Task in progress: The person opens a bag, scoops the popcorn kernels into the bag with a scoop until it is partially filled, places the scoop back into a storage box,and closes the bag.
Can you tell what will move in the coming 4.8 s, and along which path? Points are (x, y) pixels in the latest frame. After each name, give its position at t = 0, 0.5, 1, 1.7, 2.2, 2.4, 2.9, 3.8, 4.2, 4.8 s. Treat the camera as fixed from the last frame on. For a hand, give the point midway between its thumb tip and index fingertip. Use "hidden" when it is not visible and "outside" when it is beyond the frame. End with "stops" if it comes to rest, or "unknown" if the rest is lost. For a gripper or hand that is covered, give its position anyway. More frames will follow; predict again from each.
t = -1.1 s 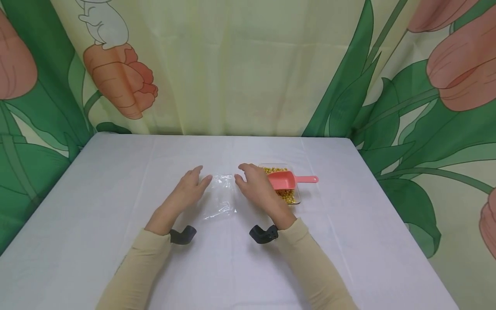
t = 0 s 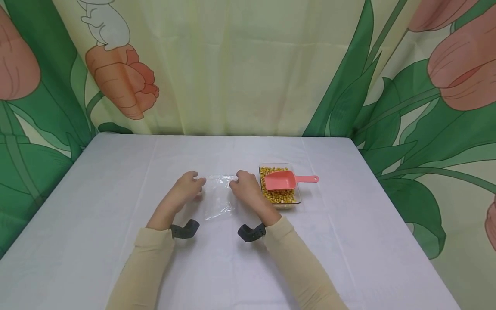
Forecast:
clear plastic zip bag: (219, 197) (219, 194) (218, 194) (219, 191) (218, 182) (219, 181) (224, 180) stops
left hand: (201, 177) (200, 176) (206, 180) (211, 169) (219, 163) (221, 164) (223, 168) (222, 175) (229, 182) (229, 181)
right hand: (236, 181) (237, 178) (234, 178) (235, 174) (234, 169) (234, 168) (239, 165) (239, 164) (236, 168) (233, 167)

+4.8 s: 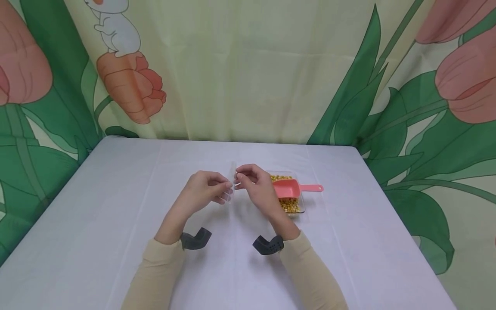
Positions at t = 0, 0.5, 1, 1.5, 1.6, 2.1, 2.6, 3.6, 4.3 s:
clear plastic zip bag: (232, 185) (233, 183) (234, 183) (234, 183) (233, 182) (235, 182) (239, 181) (238, 177) (239, 175)
left hand: (234, 188) (237, 187) (240, 194) (239, 192) (239, 190) (240, 190) (243, 189) (243, 185) (243, 180)

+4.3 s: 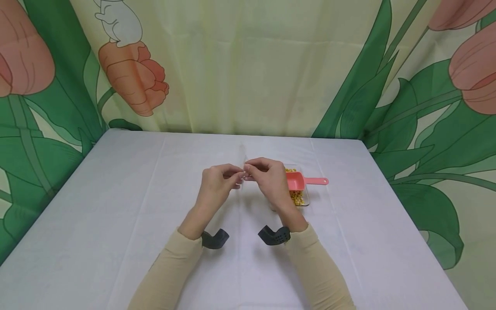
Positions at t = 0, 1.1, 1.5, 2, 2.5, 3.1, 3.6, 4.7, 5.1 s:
clear plastic zip bag: (242, 168) (243, 170) (243, 169) (241, 169) (240, 166) (243, 166) (243, 167) (252, 173) (252, 175)
left hand: (246, 174) (241, 174) (234, 171) (236, 166) (242, 167) (234, 165) (237, 164) (260, 171) (261, 172)
right hand: (246, 165) (254, 165) (256, 165) (251, 166) (249, 167) (257, 162) stops

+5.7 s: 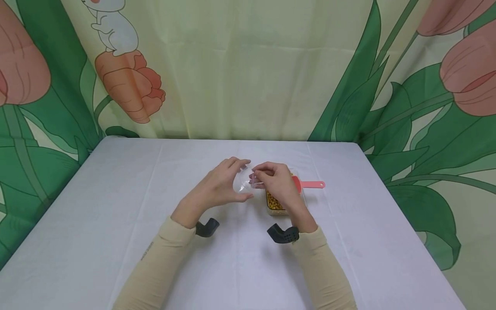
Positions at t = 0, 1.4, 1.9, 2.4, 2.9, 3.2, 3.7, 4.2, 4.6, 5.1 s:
clear plastic zip bag: (244, 182) (249, 186) (248, 187) (247, 187) (248, 188) (247, 188) (248, 188) stops
pink plastic scoop: (302, 184) (302, 184) (290, 185) (289, 186) (289, 185) (288, 185) (286, 183) (296, 178) (300, 178) (295, 180)
left hand: (253, 179) (254, 186) (253, 188) (252, 188) (253, 189) (253, 189) (252, 189) (253, 190) (255, 190) (258, 190)
right hand: (256, 171) (319, 163) (320, 171) (314, 182) (316, 181) (316, 177) (313, 172) (326, 169) (331, 167) (324, 169)

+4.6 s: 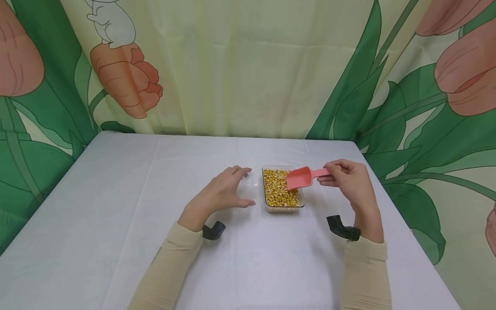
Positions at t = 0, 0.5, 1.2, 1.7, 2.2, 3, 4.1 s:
pink plastic scoop: (305, 177) (300, 179) (292, 181) (289, 182) (289, 181) (293, 181) (293, 177)
right hand: (329, 165) (322, 167) (311, 170) (306, 172) (306, 172) (314, 171) (319, 168)

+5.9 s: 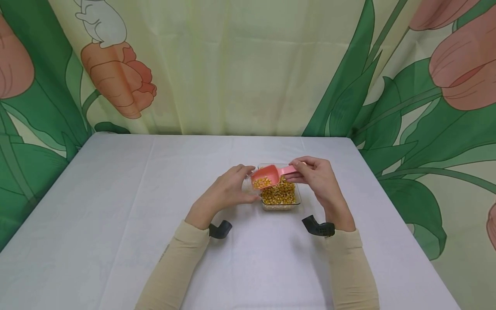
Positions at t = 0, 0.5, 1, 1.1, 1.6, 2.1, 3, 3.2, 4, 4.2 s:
pink plastic scoop: (271, 175) (270, 175) (270, 176) (270, 176) (274, 173) (283, 170) (296, 170) stops
right hand: (294, 163) (293, 164) (292, 164) (292, 164) (297, 162) (308, 160) (317, 159) stops

